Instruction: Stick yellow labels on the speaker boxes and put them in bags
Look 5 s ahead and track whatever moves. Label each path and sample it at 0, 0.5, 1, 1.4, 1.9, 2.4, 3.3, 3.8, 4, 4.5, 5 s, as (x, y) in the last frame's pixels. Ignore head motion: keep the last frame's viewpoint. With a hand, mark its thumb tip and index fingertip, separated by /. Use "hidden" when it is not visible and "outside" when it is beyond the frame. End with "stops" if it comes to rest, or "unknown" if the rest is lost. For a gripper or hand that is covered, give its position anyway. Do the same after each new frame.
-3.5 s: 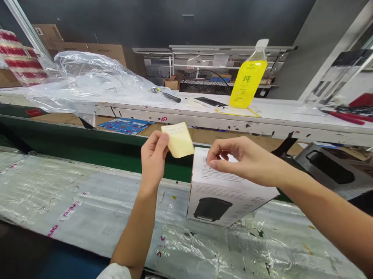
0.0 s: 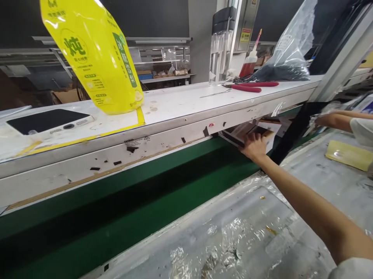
white speaker box: (242, 136) (236, 145) (198, 227) outside outside hidden hidden hidden hidden hidden hidden
right hand: (240, 145)/(246, 133) (230, 151)/(234, 135) (240, 275)/(194, 214) unknown

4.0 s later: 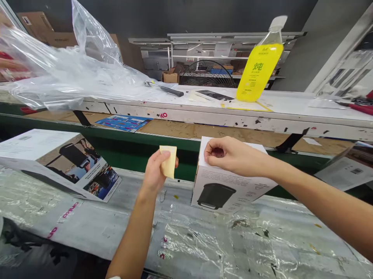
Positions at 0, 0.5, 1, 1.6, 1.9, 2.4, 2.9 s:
yellow label sheet: (168, 161) (178, 194) (168, 172) (137, 75) (132, 86) (131, 85) hidden
black-handled tool: (167, 90) (167, 90) (167, 90) (162, 88) (164, 81) (157, 85) (149, 90)
left hand: (171, 150)/(173, 154) (182, 186)/(179, 185) (175, 162)/(172, 163) (142, 83)/(142, 91) (138, 76)/(136, 83) (132, 64)/(134, 71) (141, 48)/(144, 57)
right hand: (209, 159)/(211, 163) (207, 159)/(209, 162) (203, 146)/(205, 148) (160, 94)/(162, 88) (165, 89)/(168, 83) unknown

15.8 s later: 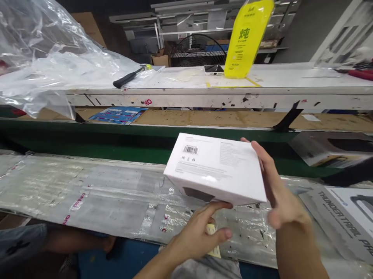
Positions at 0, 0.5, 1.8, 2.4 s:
yellow label sheet: (213, 240) (207, 199) (208, 141) (141, 135)
white speaker box: (217, 170) (209, 186) stops
left hand: (231, 235)/(232, 209) (200, 163)/(202, 173) (208, 136)/(213, 142) (136, 131)/(141, 138)
right hand: (260, 202)/(250, 139) (245, 203)/(260, 164) (222, 140)/(217, 139) (184, 151)/(187, 154)

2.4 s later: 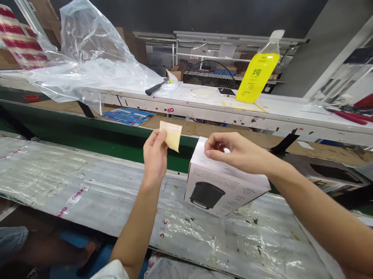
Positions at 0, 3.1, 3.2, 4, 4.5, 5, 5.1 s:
yellow label sheet: (171, 136) (285, 201) (273, 193) (206, 173) (247, 152) (256, 153) (257, 153)
white speaker box: hidden (358, 249) (303, 239) (259, 175) (242, 192) stops
left hand: (169, 131)/(170, 138) (300, 200)/(293, 199) (286, 195)/(282, 195) (202, 158)/(201, 163) (240, 145)/(232, 146) (260, 152)/(257, 159) (263, 152)/(258, 160)

